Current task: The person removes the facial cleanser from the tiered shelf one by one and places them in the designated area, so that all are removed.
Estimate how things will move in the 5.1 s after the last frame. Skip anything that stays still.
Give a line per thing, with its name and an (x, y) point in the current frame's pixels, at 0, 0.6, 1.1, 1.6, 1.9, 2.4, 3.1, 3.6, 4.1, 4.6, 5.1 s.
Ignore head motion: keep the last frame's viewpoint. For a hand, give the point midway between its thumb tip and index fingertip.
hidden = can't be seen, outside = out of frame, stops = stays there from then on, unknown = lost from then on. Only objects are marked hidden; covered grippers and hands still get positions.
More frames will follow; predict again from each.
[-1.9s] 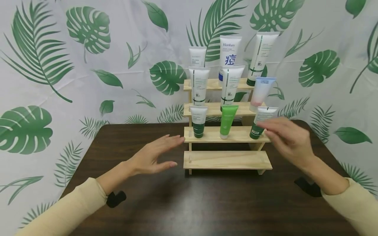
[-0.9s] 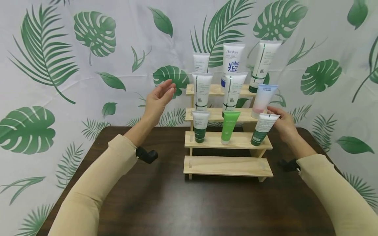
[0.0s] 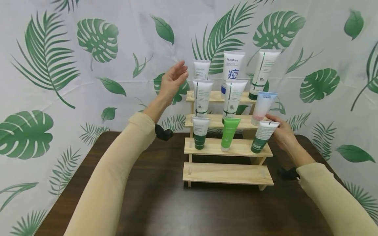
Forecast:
small white and dark green tube: (201, 75) (201, 75) (202, 75) (197, 75) (186, 78) (162, 114) (166, 150) (165, 153) stops
left hand: (188, 68) (198, 67) (200, 68) (196, 66) (184, 65) (161, 102) (166, 140) (165, 143) (164, 144) (163, 144) (160, 137)

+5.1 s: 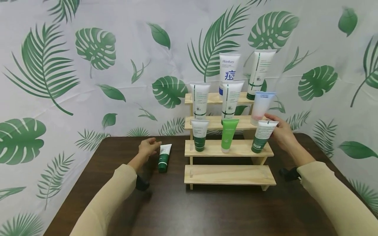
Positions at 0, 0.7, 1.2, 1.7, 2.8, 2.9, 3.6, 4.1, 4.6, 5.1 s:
white tube with blue band: (228, 75) (228, 75) (228, 75) (228, 75) (229, 75) (229, 75) (226, 69) (210, 45) (157, 57) (141, 136)
left hand: (160, 140) (174, 68) (200, 55) (218, 55) (228, 60) (227, 61) (225, 53) (203, 26) (147, 35) (142, 119)

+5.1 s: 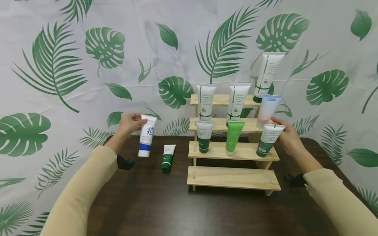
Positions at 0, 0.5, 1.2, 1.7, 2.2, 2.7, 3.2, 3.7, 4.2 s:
white tube with blue band: (146, 135) (152, 156) (153, 157) (153, 157) (152, 157) (161, 153) stops
left hand: (148, 118) (153, 142) (154, 144) (152, 145) (152, 145) (152, 123) (189, 64) (247, 50) (265, 53)

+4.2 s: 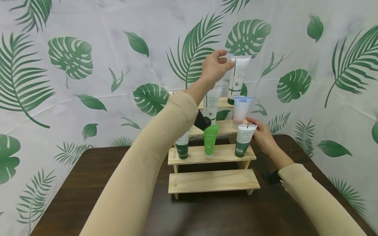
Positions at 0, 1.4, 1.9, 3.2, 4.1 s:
large white tube with dark green cap: (237, 79) (237, 80) (237, 81) (176, 42) (109, 140)
left hand: (232, 57) (237, 63) (238, 64) (168, 19) (109, 121)

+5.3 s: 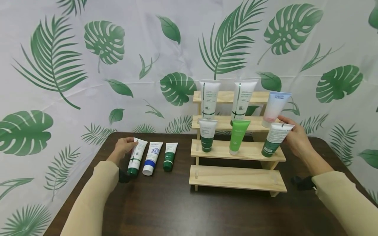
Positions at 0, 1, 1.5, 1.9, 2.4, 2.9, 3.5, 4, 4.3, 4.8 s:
left hand: (138, 141) (136, 144) (136, 145) (135, 145) (138, 129) (167, 109) (195, 95) (205, 91) (208, 91) (209, 92)

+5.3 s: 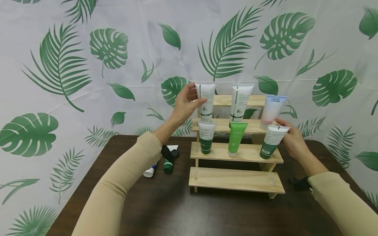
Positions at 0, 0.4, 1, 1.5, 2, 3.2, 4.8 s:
large white tube with dark green cap: (206, 106) (195, 100) (156, 113) (133, 131) (123, 144) (121, 157) (120, 159)
left hand: (204, 93) (192, 87) (155, 99) (133, 117) (125, 130) (125, 144) (122, 147)

